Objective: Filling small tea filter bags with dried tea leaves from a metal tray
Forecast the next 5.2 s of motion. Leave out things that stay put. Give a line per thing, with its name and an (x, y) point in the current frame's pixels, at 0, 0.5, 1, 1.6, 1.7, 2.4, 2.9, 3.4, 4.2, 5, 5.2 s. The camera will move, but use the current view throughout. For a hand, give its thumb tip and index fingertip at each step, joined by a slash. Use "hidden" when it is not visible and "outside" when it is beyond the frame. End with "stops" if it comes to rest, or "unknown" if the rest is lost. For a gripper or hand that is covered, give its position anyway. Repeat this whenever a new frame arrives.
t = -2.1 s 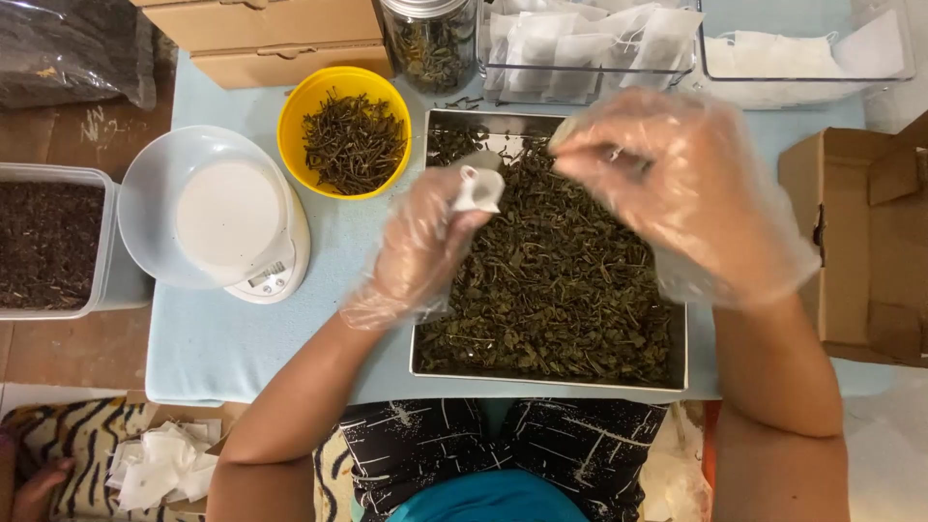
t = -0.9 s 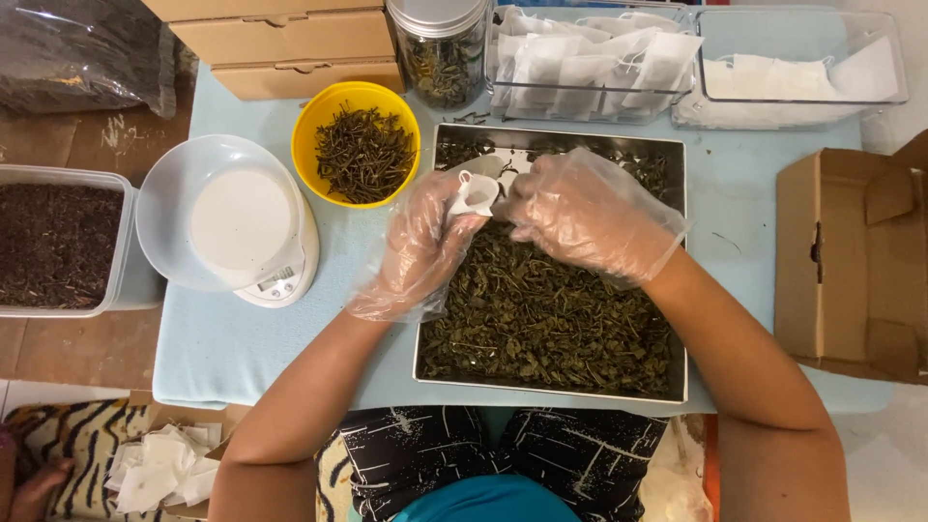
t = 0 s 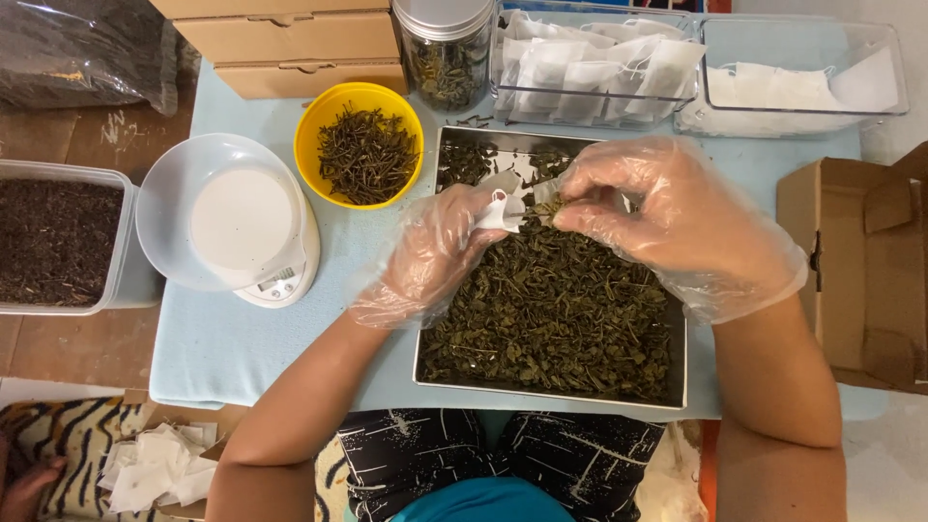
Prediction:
white tea filter bag: (499, 212) (504, 227) (495, 225) (482, 226) (482, 227) (501, 275) (471, 233) (492, 239) (485, 189) (480, 185) (478, 181)
left hand: (503, 225)/(505, 179) (511, 230)/(515, 190) (517, 232)/(532, 225) (497, 232)/(495, 202) (484, 225)/(494, 208) (481, 254)/(510, 233) (483, 231)/(474, 199) (472, 225)/(497, 214) (481, 222)/(482, 180) (476, 211)/(483, 180) (471, 207)/(480, 177)
right hand: (554, 223)/(562, 216) (539, 239)/(540, 234) (531, 201)/(517, 206) (514, 238)/(517, 219) (533, 202)/(524, 212) (454, 120)/(474, 167) (494, 260)/(503, 225) (524, 231)/(511, 220) (587, 146)/(579, 130) (515, 219)/(531, 201) (524, 207)/(527, 198)

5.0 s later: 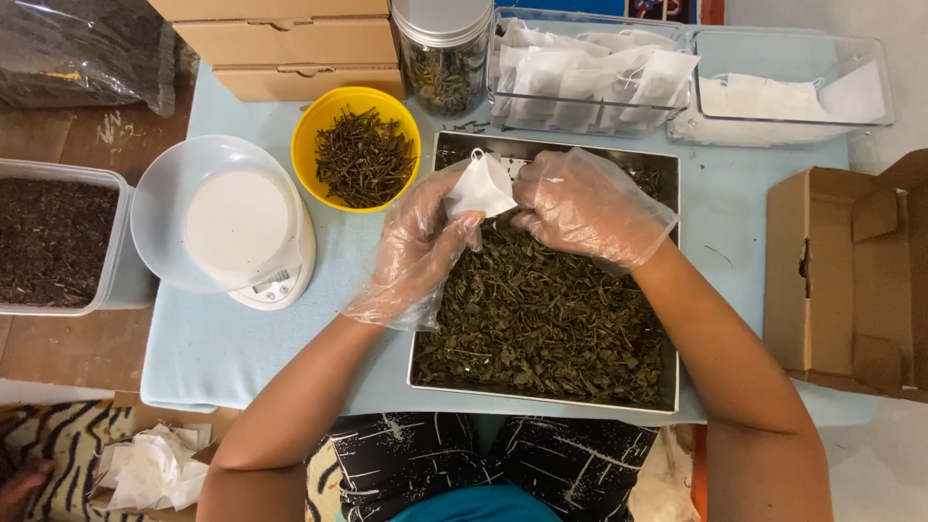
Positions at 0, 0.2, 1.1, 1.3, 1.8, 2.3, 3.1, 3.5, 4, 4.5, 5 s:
white tea filter bag: (481, 187) (480, 184) (504, 205) (498, 206) (466, 185) (467, 183) (507, 216) (483, 205) (499, 219) (466, 202) (498, 236)
left hand: (478, 213)/(484, 182) (473, 209)/(482, 179) (496, 233)/(491, 190) (493, 231)/(490, 189) (468, 214)/(467, 172) (467, 211)/(468, 185) (503, 235)/(499, 194) (482, 235)/(485, 189) (497, 244)/(500, 212) (469, 231)/(474, 180) (490, 259)/(508, 227)
right hand: (514, 222)/(530, 205) (523, 211)/(526, 202) (549, 184)/(547, 174) (523, 210)/(528, 193) (533, 175)/(530, 164) (504, 192)/(508, 202) (548, 218)/(543, 209) (563, 209)/(557, 206) (536, 234)/(527, 227) (557, 223)/(551, 217) (526, 245)/(516, 234)

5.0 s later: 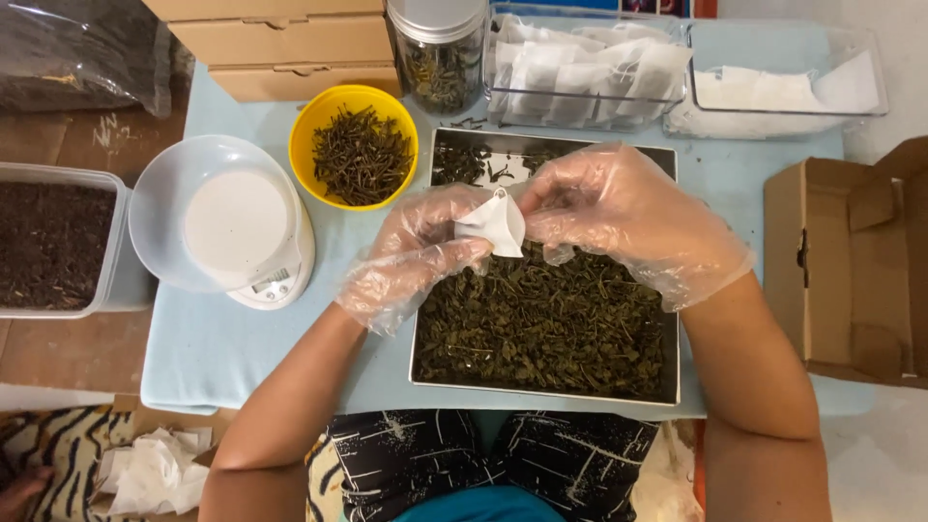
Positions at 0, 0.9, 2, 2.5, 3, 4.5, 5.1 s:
white tea filter bag: (493, 225) (373, 131) (510, 220) (488, 208) (492, 202) (488, 184) (497, 186)
left hand: (486, 249)/(503, 216) (382, 143)/(325, 116) (513, 248)/(505, 209) (492, 232)/(481, 196) (502, 238)/(493, 200) (468, 201)/(484, 183) (476, 206)/(492, 179)
right hand: (521, 233)/(511, 224) (559, 198)/(556, 197) (529, 193)/(533, 191) (514, 230)/(520, 195) (511, 206)/(527, 196) (576, 223)/(564, 213) (576, 207)/(564, 199)

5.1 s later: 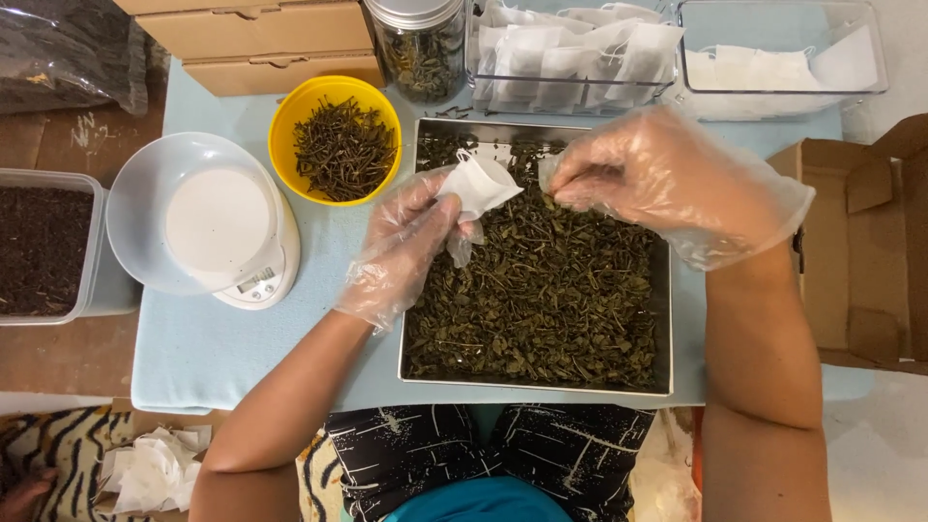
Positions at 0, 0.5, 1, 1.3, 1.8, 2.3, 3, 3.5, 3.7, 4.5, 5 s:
white tea filter bag: (480, 184) (494, 206) (485, 201) (481, 199) (468, 202) (472, 194) (495, 215) (502, 239) (502, 242) (485, 235) (464, 229)
left hand: (459, 206)/(475, 177) (479, 222)/(497, 189) (479, 231)/(487, 188) (487, 240)/(493, 194) (472, 223)/(478, 205) (465, 222)/(475, 202) (488, 236)/(505, 203) (489, 258)/(510, 243) (490, 259)/(509, 236) (468, 227)/(480, 217) (455, 210)/(457, 221)
right hand: (562, 204)/(549, 196) (533, 197)/(537, 193) (502, 218)/(502, 192) (491, 203)/(507, 195) (495, 205)/(495, 191) (560, 232)/(560, 222) (559, 211)/(541, 198) (567, 181)/(533, 211) (546, 197)/(530, 217) (493, 214)/(488, 210) (474, 227)/(481, 208)

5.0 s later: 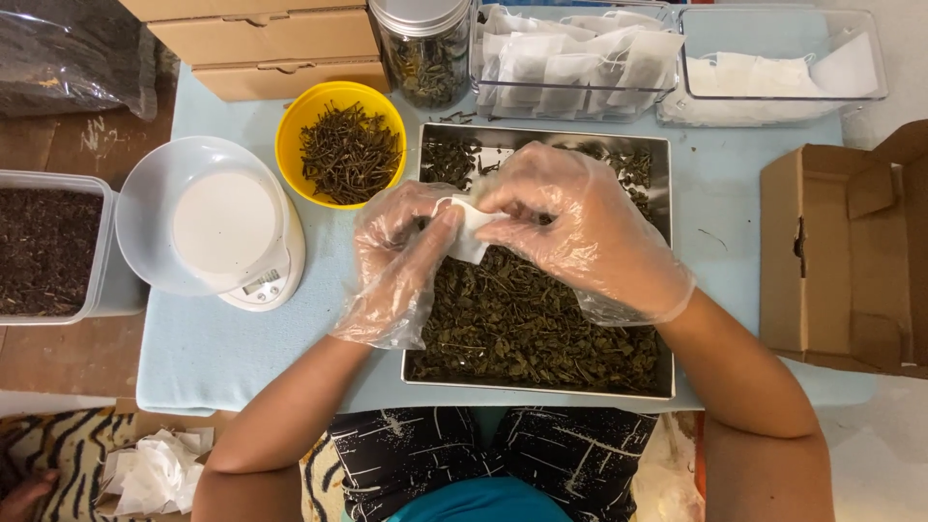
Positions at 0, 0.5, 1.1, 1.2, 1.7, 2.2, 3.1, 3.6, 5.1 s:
white tea filter bag: (470, 229) (478, 244) (476, 204) (473, 206) (465, 192) (465, 187) (488, 216) (468, 211) (484, 225)
left hand: (462, 211)/(464, 221) (466, 224)/(481, 219) (489, 237)/(490, 201) (482, 231)/(490, 202) (462, 215)/(465, 184) (462, 210)/(469, 189) (490, 240)/(496, 222) (481, 235)/(485, 210) (475, 224)/(483, 208)
right hand: (479, 228)/(487, 209) (502, 239)/(485, 228) (501, 204)/(507, 201) (496, 215)/(501, 210) (558, 189)/(526, 190) (541, 225)/(528, 223) (517, 180)/(517, 190) (488, 227)/(494, 186) (504, 224)/(505, 215)

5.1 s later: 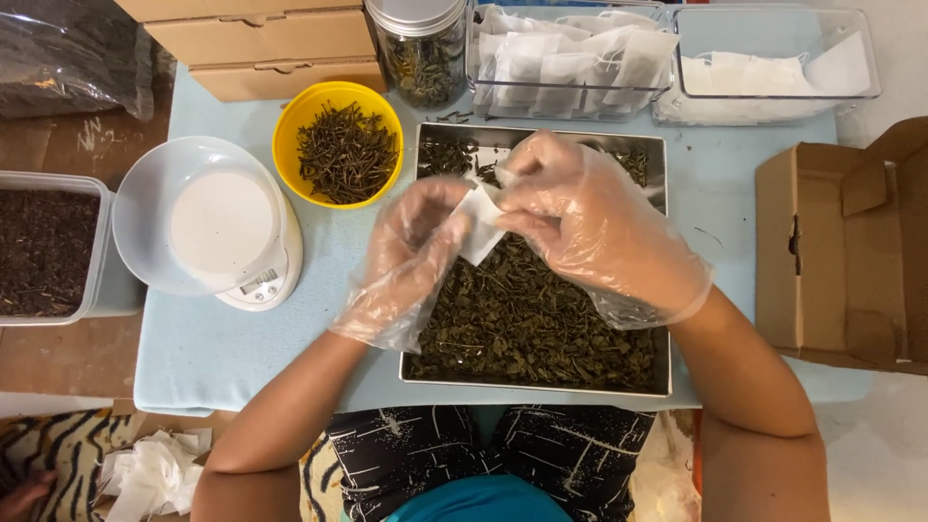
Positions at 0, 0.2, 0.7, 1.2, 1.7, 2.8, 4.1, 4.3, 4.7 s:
white tea filter bag: (480, 223) (479, 222) (468, 213) (282, 157) (182, 227) (182, 227) (138, 210) (324, 47) (480, 39)
left hand: (471, 222)/(479, 206) (471, 228)/(484, 215) (472, 230)/(472, 210) (414, 213)/(421, 200) (405, 212)/(426, 253) (410, 190)/(458, 224) (418, 215)/(440, 241) (463, 218)/(466, 186) (477, 226)/(481, 201)
right hand: (500, 223)/(500, 213) (498, 222)/(505, 205) (488, 207)/(489, 211) (305, 136)/(298, 134) (185, 141)/(163, 171) (213, 144)/(177, 159) (141, 210)/(180, 213) (338, 41)/(332, 31) (501, 5)/(492, 24)

